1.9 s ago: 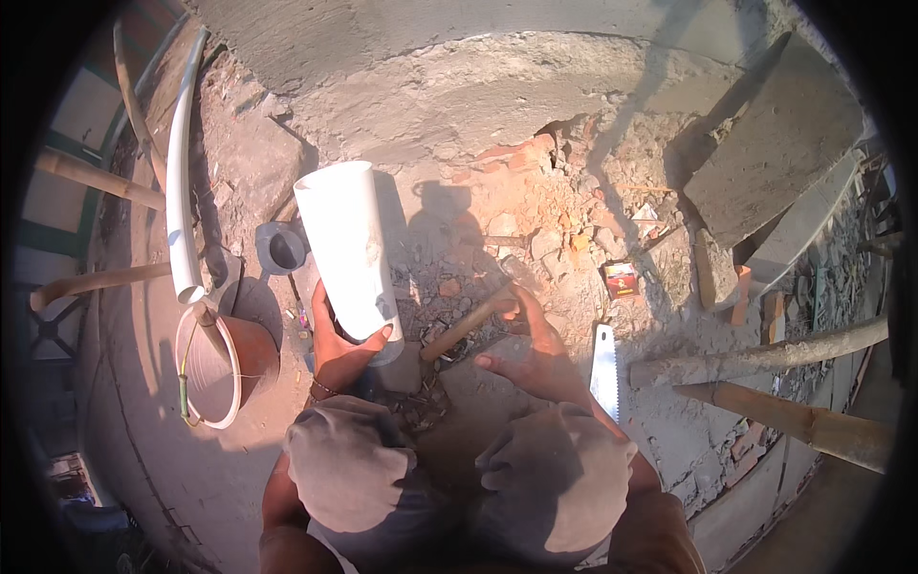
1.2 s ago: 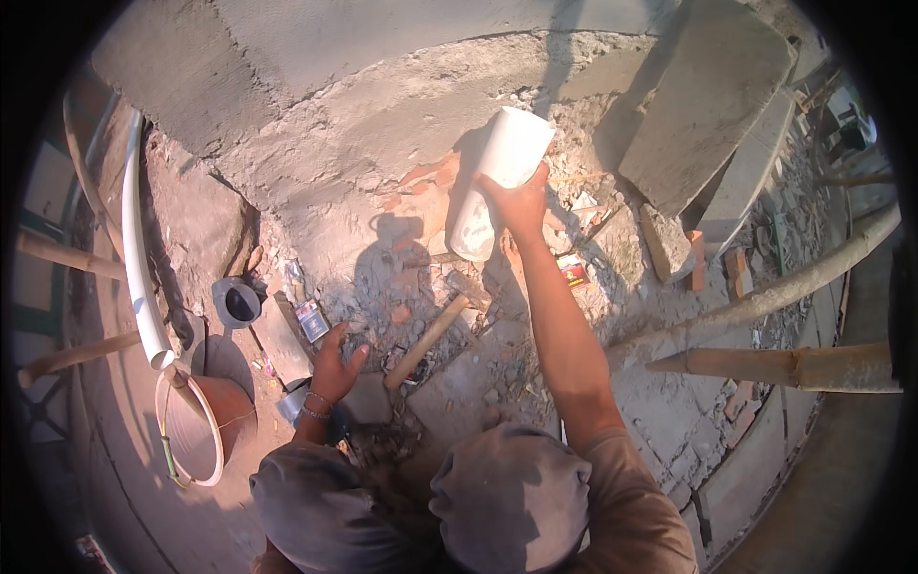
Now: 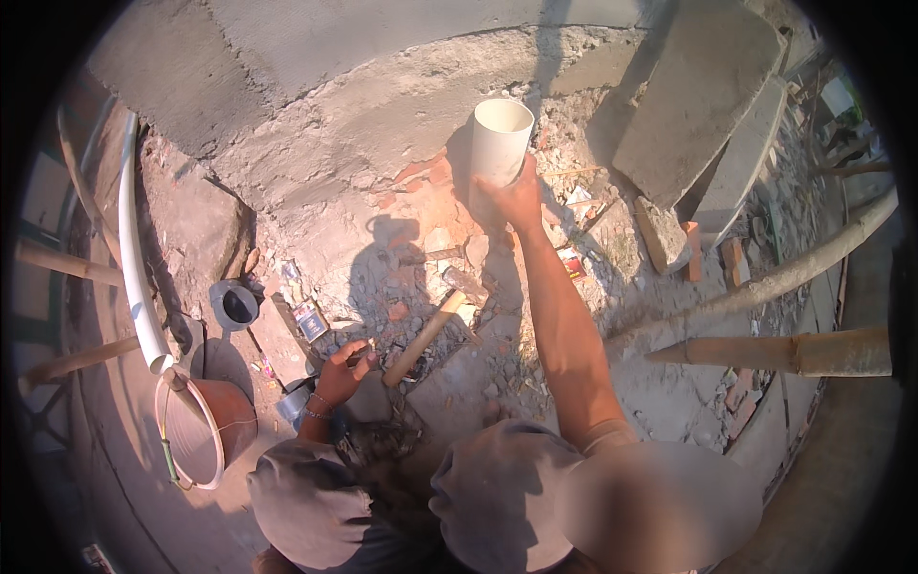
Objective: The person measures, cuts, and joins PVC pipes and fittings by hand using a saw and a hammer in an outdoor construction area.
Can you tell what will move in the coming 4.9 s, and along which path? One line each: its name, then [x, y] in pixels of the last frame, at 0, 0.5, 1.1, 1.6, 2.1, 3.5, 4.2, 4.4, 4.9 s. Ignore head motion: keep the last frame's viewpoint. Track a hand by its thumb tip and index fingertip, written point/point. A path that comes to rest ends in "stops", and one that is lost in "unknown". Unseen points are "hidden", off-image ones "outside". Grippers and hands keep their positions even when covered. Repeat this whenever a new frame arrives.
short white PVC pipe: [499, 155] [496, 150] [505, 153] [526, 204] [435, 414] [268, 522] stops
long white PVC pipe: [131, 251] [131, 251] [131, 251] [131, 251] [131, 251] [131, 251] [131, 251] [131, 251] [103, 259]
pink bucket with yellow-green handle: [201, 430] [201, 430] [201, 430] [201, 430] [201, 430] [201, 430] [183, 468] stops
left hand: [371, 355]/[365, 341] [360, 350]/[356, 338] [354, 352]/[350, 340] [341, 342]/[338, 333] [350, 350]/[346, 328] [191, 448]/[154, 459] [129, 487]/[141, 493] [127, 438]/[109, 450] [156, 362]/[146, 359]
right hand: [475, 179]/[514, 151] [470, 180]/[508, 147] [466, 179]/[504, 148] [520, 215]/[555, 193] [430, 424]/[457, 388] [429, 394]/[429, 374] [423, 372]/[425, 359] [440, 369]/[442, 355] [498, 384]/[504, 367]

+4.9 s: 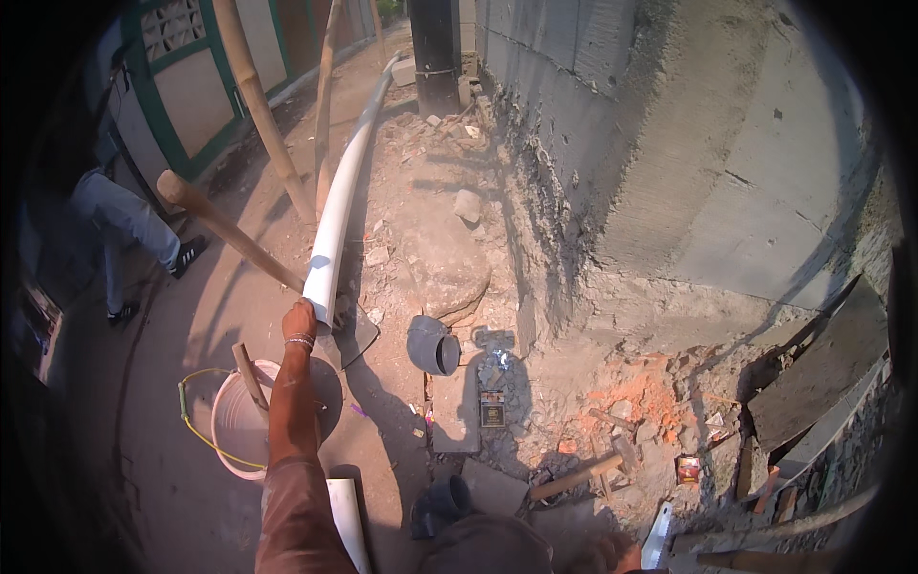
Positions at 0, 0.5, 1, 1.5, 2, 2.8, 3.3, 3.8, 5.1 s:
long white PVC pipe: [341, 194] [384, 243] [494, 299] [510, 333] [511, 349] [601, 546] [570, 538] [613, 553] outside
hand saw with wooden handle: [657, 540] [657, 540] [657, 540] [657, 540] [657, 540] [657, 540] [657, 540] outside outside
left hand: [310, 314]/[303, 303] [438, 414]/[437, 392] [600, 533]/[596, 528] outside [572, 555]/[619, 546] [535, 477]/[581, 459] [524, 465]/[565, 450] [553, 517]/[597, 490] outside/[645, 568]
right hand: [599, 537]/[609, 527] [602, 491]/[602, 487] [596, 508]/[577, 499] outside outside outside outside outside outside

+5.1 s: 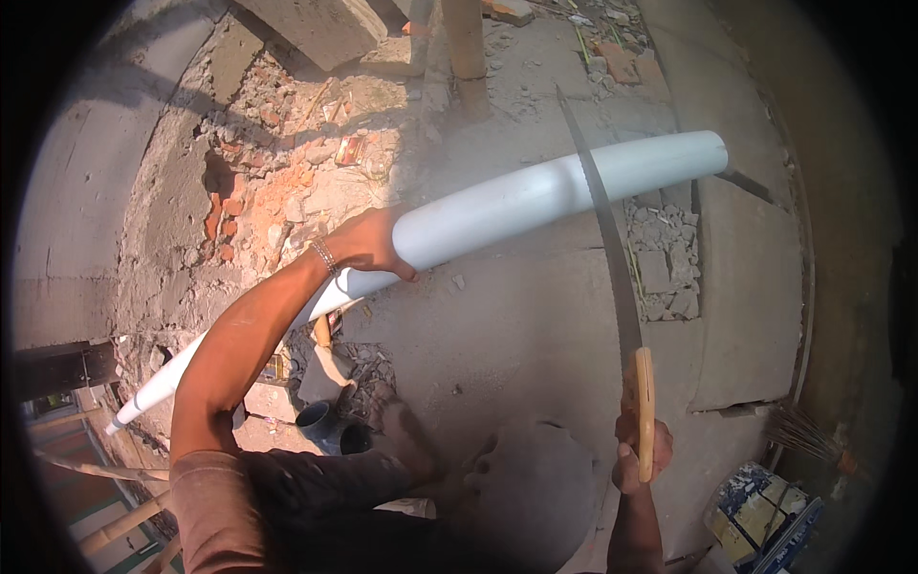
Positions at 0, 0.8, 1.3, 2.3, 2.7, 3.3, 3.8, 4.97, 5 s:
long white PVC pipe: [423, 241] [380, 252] [396, 241] [373, 250] [356, 257] [351, 262] [351, 262] [335, 271] [342, 269]
hand saw with wooden handle: [625, 309] [514, 289] [528, 278] [482, 300] [496, 298] [501, 298] [506, 300] [510, 297] [585, 282]
left hand: [412, 279]/[418, 223] [462, 269]/[447, 188] [462, 240]/[452, 196] [450, 247]/[430, 190] [458, 248]/[436, 195] [453, 211]/[437, 191] [451, 209]/[430, 193] [433, 218]/[406, 202] [434, 219]/[402, 200]
right hand: [621, 442]/[631, 441] [538, 407]/[547, 407] [555, 398]/[565, 398] [516, 411]/[531, 414] [523, 411]/[534, 411] [521, 412]/[529, 399] [523, 414]/[531, 399] [540, 411]/[549, 407] [551, 410]/[557, 405]

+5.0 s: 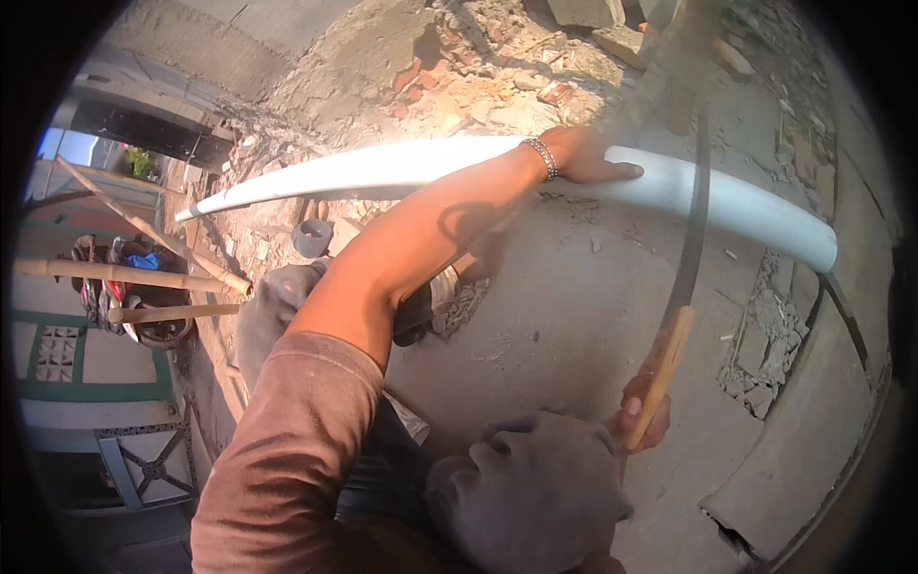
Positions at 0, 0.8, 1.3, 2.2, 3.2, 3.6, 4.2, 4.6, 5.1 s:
short white PVC pipe: [409, 420] [409, 420] [258, 270] [430, 64] [433, 68] [426, 62] [411, 53] [392, 48] [400, 53]
long white PVC pipe: [473, 158] [442, 162] [442, 162] [442, 162] [455, 179] [456, 181] [451, 184] [436, 188] [431, 195]
hand saw with wooden handle: [688, 273] [681, 290] [677, 300] [657, 208] stops
left hand: [579, 151]/[556, 128] [328, 351]/[308, 366] [260, 251]/[229, 261] [415, 56]/[436, 65] [398, 152]/[388, 145] [405, 153]/[397, 147] [407, 154]/[399, 152] [396, 156]/[388, 154] [390, 159]/[386, 156]
right hand: [603, 377]/[608, 381] [672, 347]/[679, 360] [613, 370]/[647, 342] [438, 75]/[475, 61] [445, 76]/[475, 62] [433, 79]/[465, 57] [413, 70]/[439, 46] [386, 75]/[411, 51] [394, 79]/[418, 58]

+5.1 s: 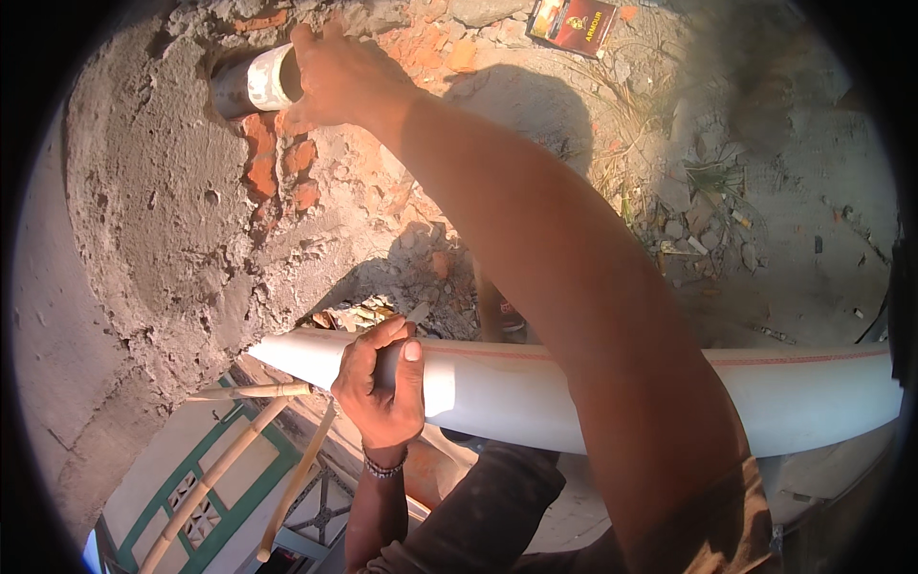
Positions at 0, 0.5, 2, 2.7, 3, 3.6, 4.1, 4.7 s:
short white PVC pipe: [261, 80] [267, 79] [256, 76] [278, 82] [302, 78] [320, 67] [326, 59] [333, 62]
long white PVC pipe: [516, 395] [516, 391] [506, 403] [539, 389] [532, 395] [498, 391] [502, 403] [486, 408]
left hand: [412, 342]/[397, 322] [412, 339]/[400, 320] [446, 398]/[415, 336] [454, 382]/[422, 334] [465, 384]/[425, 334] [485, 384]/[430, 334] [481, 367]/[430, 329] [482, 358]/[427, 316]
right hand: [295, 116]/[308, 44] [292, 128]/[322, 34] [268, 112]/[316, 46] [291, 134]/[321, 29] [301, 34]/[370, 10] outside/[371, 3] [377, 38]/[423, 11] [347, 95]/[403, 20]

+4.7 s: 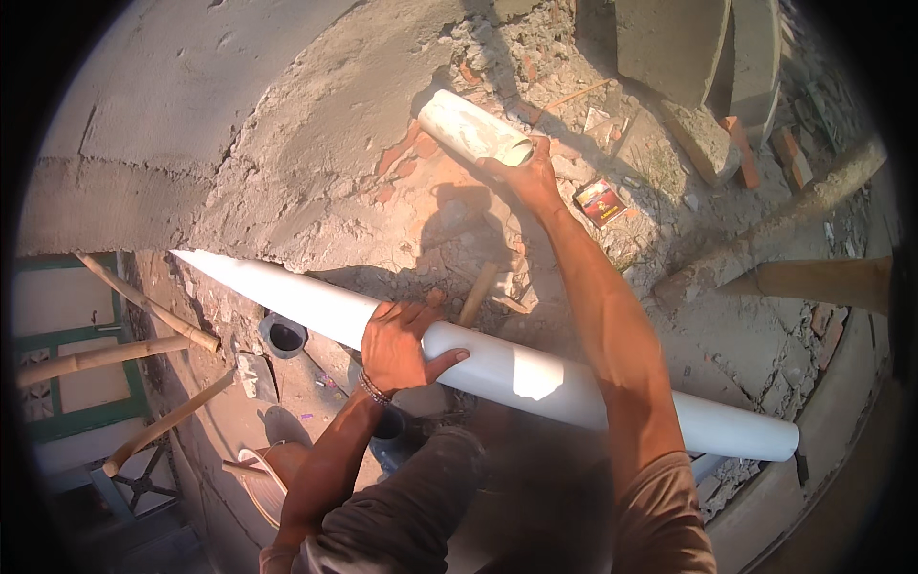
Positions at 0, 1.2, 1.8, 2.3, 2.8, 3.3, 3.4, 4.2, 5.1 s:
short white PVC pipe: [473, 132] [752, 333] [771, 522] [769, 552] [694, 536] [696, 500] [725, 502] outside outside
long white PVC pipe: [485, 366] [513, 377] [513, 366] [483, 374] [266, 350] stops
gray PVC elbow fitting: [393, 438] hidden hidden hidden [391, 450] [362, 432] [328, 446] hidden hidden
left hand: [464, 355]/[439, 313] [454, 343]/[439, 311] [443, 322]/[433, 300] [434, 336]/[418, 313] [415, 436]/[370, 415] [402, 426]/[355, 387] [381, 439]/[321, 382] unknown
right hand: [478, 162]/[525, 142] [867, 408]/[854, 283] unknown

